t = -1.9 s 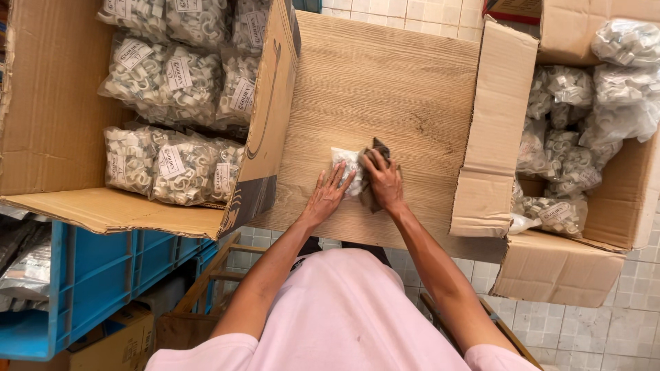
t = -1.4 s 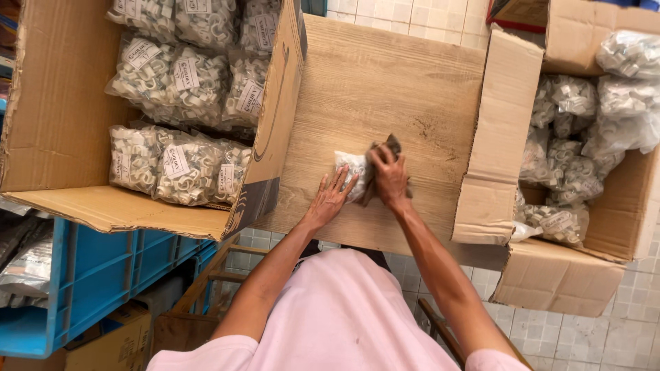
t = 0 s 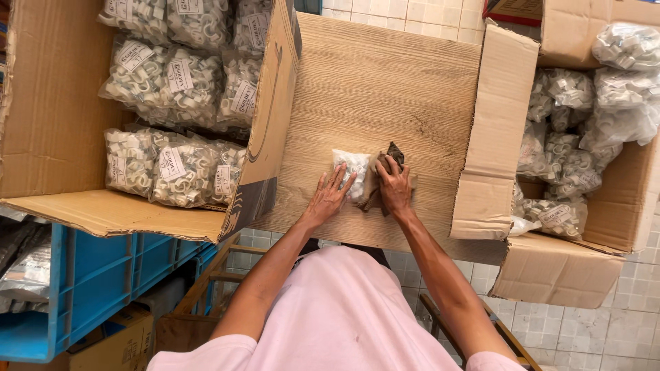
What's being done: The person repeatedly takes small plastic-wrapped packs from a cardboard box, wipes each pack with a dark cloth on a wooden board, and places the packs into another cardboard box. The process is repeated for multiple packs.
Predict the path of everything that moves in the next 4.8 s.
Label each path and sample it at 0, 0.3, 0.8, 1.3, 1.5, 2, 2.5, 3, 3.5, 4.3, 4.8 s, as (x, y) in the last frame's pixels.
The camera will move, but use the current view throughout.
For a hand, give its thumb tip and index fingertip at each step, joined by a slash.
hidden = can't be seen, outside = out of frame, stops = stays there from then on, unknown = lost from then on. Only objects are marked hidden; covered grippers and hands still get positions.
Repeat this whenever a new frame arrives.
dark brown cloth: (389, 177) (393, 178) (385, 168) (360, 176) (383, 175) (374, 165) (376, 174) (381, 173) (372, 183) (366, 181) (379, 191)
left hand: (348, 198)/(356, 175) (340, 194)/(358, 174) (345, 192)/(350, 165) (342, 191)/(344, 163) (341, 191)/(345, 163) (340, 193)/(346, 163) (335, 189)/(347, 164) (335, 178)/(355, 169) (352, 188)/(343, 157) (346, 191)/(347, 156) (345, 192)/(348, 157)
right hand: (381, 176)/(376, 163) (385, 172)/(381, 160) (378, 167)/(375, 152) (361, 181)/(352, 169) (379, 170)/(374, 156) (365, 166)/(356, 154) (371, 170)/(366, 157) (375, 175)/(370, 160) (368, 182)/(359, 171) (363, 186)/(354, 170) (373, 191)/(367, 178)

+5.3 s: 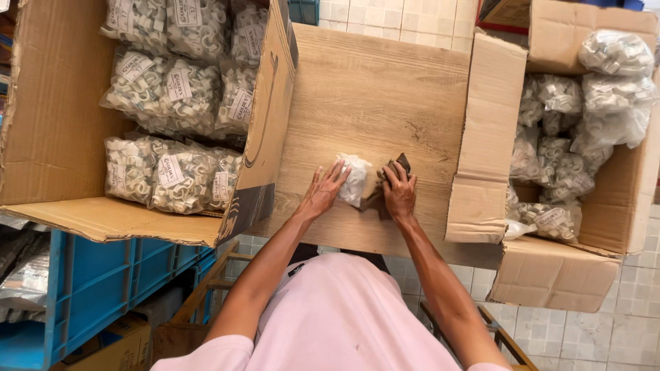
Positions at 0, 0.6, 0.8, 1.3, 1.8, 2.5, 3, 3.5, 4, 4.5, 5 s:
dark brown cloth: (390, 185) (369, 179) (388, 181) (380, 179) (375, 187) (371, 190) (371, 190) (383, 180) (369, 178) (384, 179) (400, 184)
plastic pack of white clips: (351, 179) (348, 172) (356, 178) (353, 175) (349, 180) (343, 181) (345, 182) (347, 180) (336, 182) (346, 182) (349, 180)
left hand: (335, 196)/(350, 168) (352, 197)/(345, 170) (357, 200)/(347, 171) (352, 199)/(346, 171) (338, 198)/(348, 171) (334, 195)/(345, 174) (333, 194)/(343, 172) (332, 195)/(343, 171) (333, 195)/(339, 169) (331, 194)/(339, 171) (336, 196)/(337, 172)
right hand: (385, 182)/(383, 168) (363, 182)/(353, 169) (380, 178)/(372, 165) (377, 178)/(369, 163) (373, 187)/(365, 171) (370, 188)/(360, 172) (370, 187)/(363, 170) (381, 176)/(374, 159) (362, 182)/(346, 169) (379, 177)/(366, 165) (400, 184)/(389, 164)

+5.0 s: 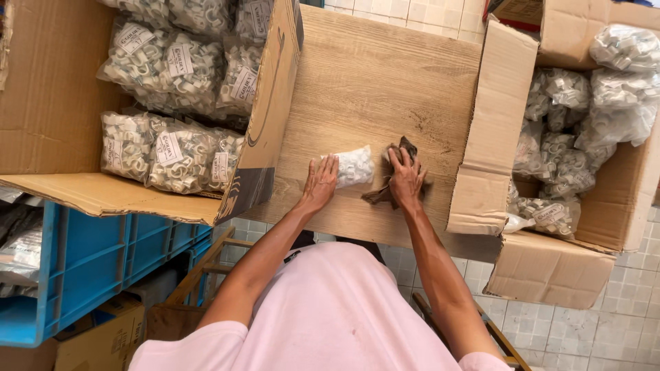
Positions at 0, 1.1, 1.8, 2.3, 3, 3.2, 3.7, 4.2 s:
plastic pack of white clips: (350, 167) (372, 189) (375, 195) (155, 57) (134, 55) (120, 50) (128, 54) (128, 54)
left hand: (336, 183)/(337, 159) (369, 237)/(375, 187) (364, 216)/(384, 214) (137, 59)/(146, 42) (131, 74)/(131, 34) (117, 71)/(113, 30) (223, 93)/(208, 26) (366, 209)/(362, 167)
right hand: (401, 172)/(390, 152) (374, 180)/(375, 177) (394, 192)/(392, 158) (177, 62)/(174, 13) (129, 53)/(155, 43) (142, 59)/(155, 26) (238, 81)/(249, 33) (400, 184)/(410, 159)

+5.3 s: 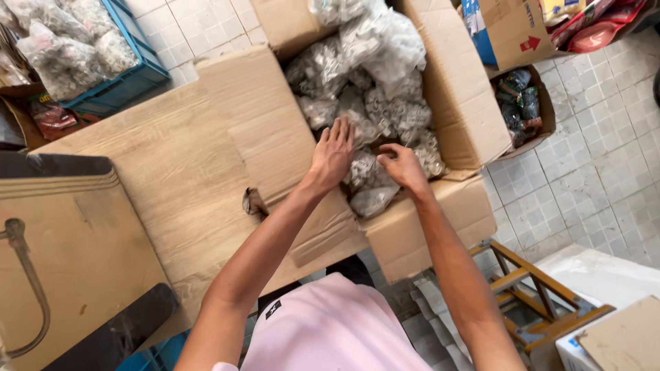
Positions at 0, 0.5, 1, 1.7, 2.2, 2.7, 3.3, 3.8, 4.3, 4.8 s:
dark brown cloth: (254, 203) (254, 203) (254, 203) (254, 203) (254, 203) (258, 216) (239, 236) (234, 233) (251, 219) (238, 232)
plastic pack of white clips: (356, 120) (357, 124) (381, 150) (222, 241) stops
left hand: (351, 152)/(352, 125) (348, 148)/(348, 116) (380, 161)/(386, 141) (206, 269)/(209, 253) (210, 273)/(203, 250) (215, 263)/(201, 243) stops
right hand: (379, 156)/(380, 146) (364, 131)/(366, 140) (398, 135)/(386, 146) (214, 233)/(212, 221) (230, 248)/(236, 231) (233, 230)/(229, 208) (226, 245)/(201, 243) (217, 244)/(195, 241) (234, 231)/(212, 222) (227, 246)/(200, 243)

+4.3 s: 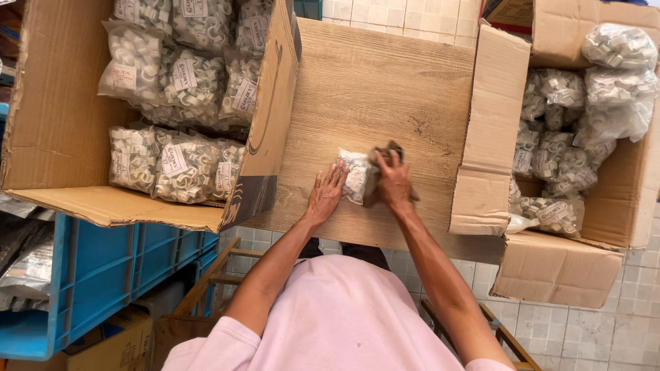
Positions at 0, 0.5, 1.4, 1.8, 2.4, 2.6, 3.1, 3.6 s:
dark brown cloth: (390, 173) (372, 176) (369, 174) (390, 175) (371, 179) (383, 177) (375, 181) (379, 173)
right hand: (386, 173)/(375, 154) (371, 181)/(354, 165) (371, 179)/(354, 162) (390, 175)/(379, 156) (371, 182)/(355, 165) (379, 173)/(368, 155) (376, 179)/(366, 163) (381, 176)/(373, 156)

